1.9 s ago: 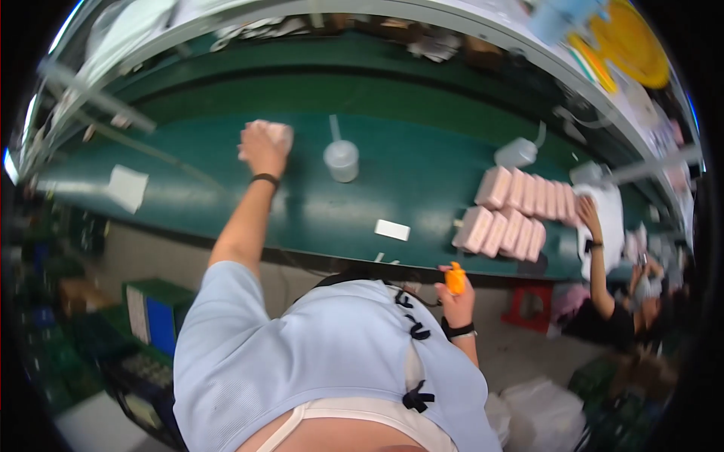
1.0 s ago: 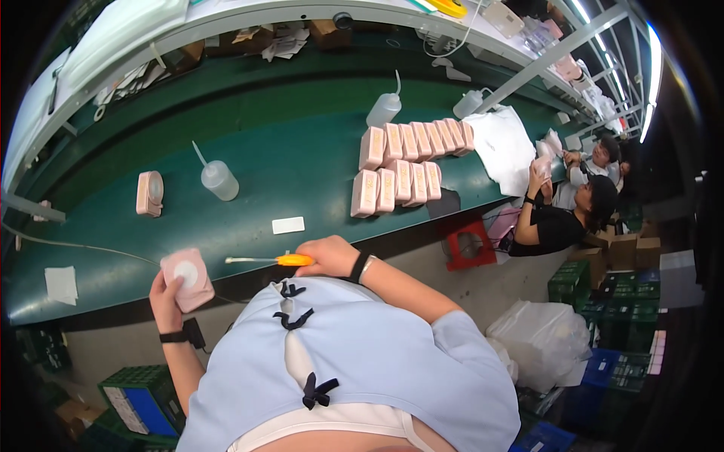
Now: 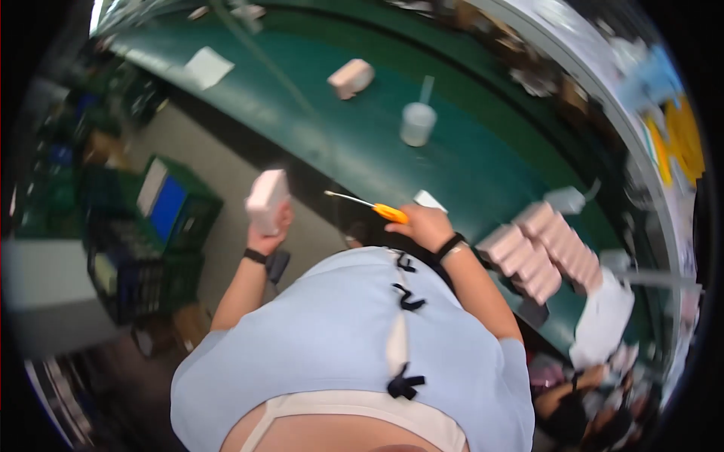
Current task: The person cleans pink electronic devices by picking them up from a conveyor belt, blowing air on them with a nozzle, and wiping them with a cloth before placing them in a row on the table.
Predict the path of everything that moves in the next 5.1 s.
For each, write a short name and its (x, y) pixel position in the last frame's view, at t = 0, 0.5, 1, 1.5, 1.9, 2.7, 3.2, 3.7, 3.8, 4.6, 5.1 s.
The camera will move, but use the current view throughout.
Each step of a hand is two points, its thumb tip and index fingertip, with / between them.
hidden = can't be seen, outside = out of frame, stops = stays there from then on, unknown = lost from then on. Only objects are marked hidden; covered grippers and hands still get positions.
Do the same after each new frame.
pink electronic device: (267, 201) (270, 213) (269, 216) (257, 192) (292, 173) (361, 146) (371, 142) (369, 145) (364, 139) (336, 115) (392, 152)
orange air nozzle: (389, 212) (366, 223) (362, 219) (362, 221) (454, 244) (457, 261) (459, 271) stops
white wiping cloth: hidden hidden hidden hidden hidden (422, 256) (313, 173) (339, 143) (363, 130) (411, 157) (432, 240)
left hand: (261, 202)/(282, 198) (253, 205)/(270, 200) (254, 205)/(269, 201) (245, 196)/(245, 188) (276, 176)/(274, 161) (347, 131)/(372, 138) (357, 126)/(386, 136) (354, 129)/(381, 141) (350, 123)/(378, 135) (351, 122)/(382, 138) (392, 138)/(404, 143)
right hand: (387, 233)/(403, 221) (372, 234)/(387, 219) (371, 236)/(386, 220) (369, 241)/(382, 227) (441, 242)/(451, 241) (434, 247)/(432, 245) (355, 192)/(335, 179) (369, 167)/(349, 150) (387, 161)/(376, 140) (429, 153)/(429, 146) (451, 218)/(444, 210)

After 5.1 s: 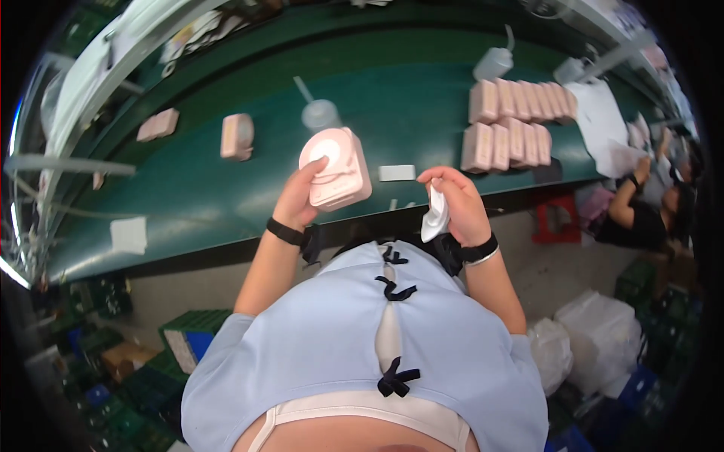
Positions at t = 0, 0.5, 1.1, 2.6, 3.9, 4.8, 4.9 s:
pink electronic device: (336, 168) (452, 139) (462, 143) (522, 143) stops
pink electronic device: (236, 137) (236, 137) (236, 137) (236, 137) (275, 161) (322, 184) (327, 190)
white wiping cloth: (434, 212) (526, 251) (538, 183) (576, 195) (315, 133) (452, 229) (458, 233)
row of pink electronic devices: (507, 145) (507, 145) (508, 147) (555, 145) stops
left hand: (325, 158)/(337, 149) (460, 144)/(436, 120) (474, 172)/(452, 125) (460, 167)/(451, 146) (282, 185)/(262, 148) (300, 177)/(319, 168) (310, 183)/(323, 174)
right hand: (435, 181)/(423, 179) (531, 222)/(524, 219) (532, 154)/(529, 150) (587, 179)/(583, 177) (324, 134)/(319, 122) (456, 206)/(456, 204) (464, 206)/(466, 202)

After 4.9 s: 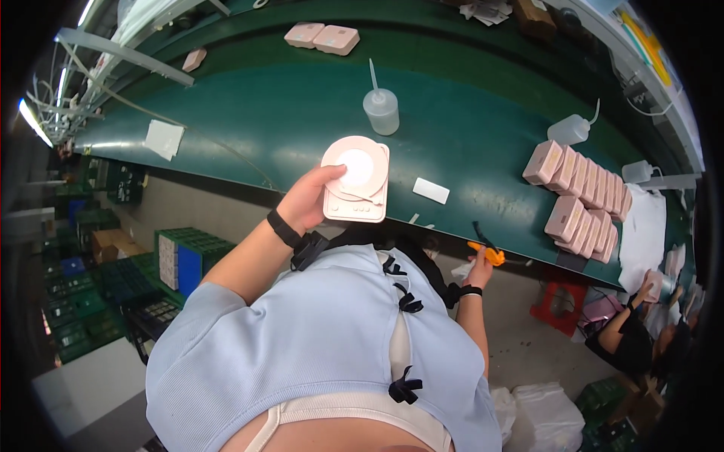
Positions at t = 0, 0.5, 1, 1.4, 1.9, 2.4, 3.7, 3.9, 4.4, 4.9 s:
pink electronic device: (355, 179) (322, 225) (313, 258) (290, 265) (317, 233) (341, 221) (329, 215) (333, 211) (348, 212) (374, 222)
orange air nozzle: (492, 255) (431, 257) (401, 268) (420, 269) (467, 251) (512, 257) stops
white wiping cloth: (464, 270) (497, 248) (471, 231) (489, 236) (483, 266) (479, 284) hidden hidden hidden hidden
white rectangular buffing block: (431, 190) (431, 190) (431, 190) (431, 190) (431, 190) (431, 190) (348, 200) (350, 194) (366, 194) (393, 205)
left hand: (342, 165)/(359, 161) (310, 213)/(305, 205) (307, 251)/(295, 240) (292, 258)/(301, 250) (300, 227)/(301, 215) (324, 208)/(332, 196) (314, 181)/(329, 173) (319, 180)/(332, 173) (336, 181)/(346, 174) (362, 190)/(372, 183)
right hand: (481, 248)/(486, 245) (436, 265)/(446, 253) (414, 259)/(424, 245) (427, 265)/(438, 251) (459, 259)/(466, 247) (486, 255)/(483, 256) (372, 230)/(347, 209) (374, 226)/(348, 204) (388, 222)/(361, 202) (417, 238)/(392, 218)

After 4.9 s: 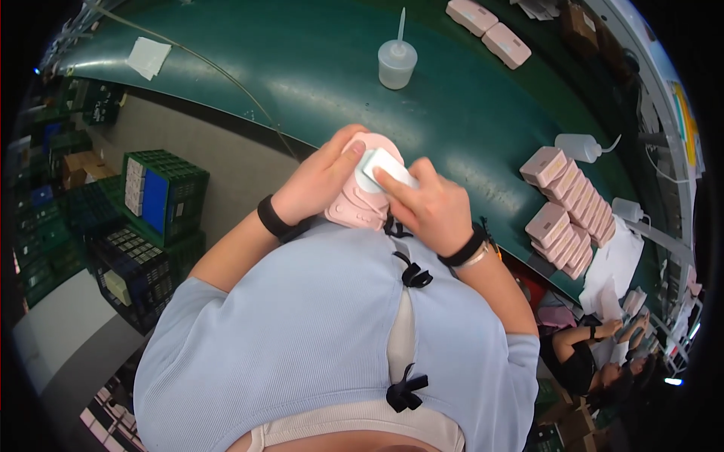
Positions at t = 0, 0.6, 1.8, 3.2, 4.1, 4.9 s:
pink electronic device: (364, 183) (392, 199) (285, 138) (314, 71) outside (368, 36)
white wiping cloth: hidden hidden (532, 106) (472, 144) (409, 28) hidden
white rectangular buffing block: (389, 171) (432, 203) (454, 155) stops
pink electronic device: (506, 45) (506, 45) (540, 81) (438, 62) stops
pink electronic device: (471, 15) (471, 15) (471, 15) (475, 82) (449, 85) (449, 85)
pink electronic device: outside outside outside outside outside (410, 21)
left hand: (360, 146)/(370, 140) (386, 162)/(391, 152) (275, 122)/(276, 113) (298, 58)/(313, 60) outside (355, 20)/(376, 29)
right hand: (406, 210)/(385, 184) (432, 225)/(417, 200) (528, 93)/(551, 86) (488, 100)/(476, 98) outside/(396, 0) (387, 45)/(404, 39)

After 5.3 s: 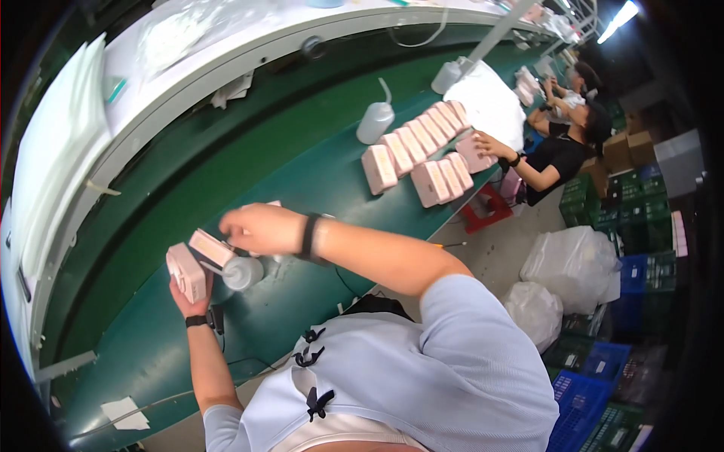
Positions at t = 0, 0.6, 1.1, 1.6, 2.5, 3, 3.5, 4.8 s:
pink electronic device: (185, 272) (230, 363) (288, 382) (323, 404) (323, 445) (332, 435) (317, 425) (420, 207)
orange air nozzle: hidden (411, 244) (434, 236) (363, 340) (342, 393) (353, 392) (364, 373) (473, 233)
white wiping cloth: hidden (396, 271) (392, 276) (387, 284) (366, 325) (354, 348) hidden hidden
left hand: (173, 275)/(184, 260) (214, 372)/(217, 352) (273, 390)/(273, 373) (311, 404)/(308, 398) (321, 436)/(315, 441) (321, 432)/(307, 433) (310, 429)/(307, 416) (427, 206)/(400, 190)
right hand: (239, 243)/(232, 238) (394, 250)/(396, 247) (426, 245)/(427, 236) (379, 338)/(374, 324) (359, 388)/(350, 377) (360, 389)/(354, 376) (380, 375)/(377, 361) (473, 244)/(469, 235)

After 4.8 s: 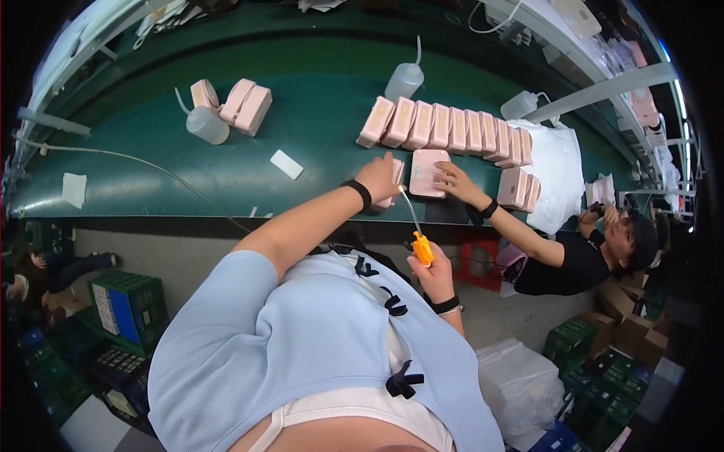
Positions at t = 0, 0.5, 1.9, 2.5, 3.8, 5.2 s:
orange air nozzle: (422, 249) (411, 239) (238, 225) (196, 230) (360, 214) (277, 232)
white wiping cloth: hidden hidden hidden (233, 187) hidden (223, 203)
pink electronic device: (255, 110) (257, 103) (180, 252) (170, 254) (176, 198) (193, 206)
left hand: (399, 190)/(388, 159) (280, 124)/(265, 106) (174, 254)/(165, 244) (166, 264)/(155, 241) (170, 191)/(198, 185) (195, 239)/(188, 185)
right hand: (411, 258)/(415, 247) (402, 254)/(406, 237) (244, 234)/(254, 216) (206, 243)/(217, 225) (339, 215)/(354, 216) (211, 220)/(199, 177)

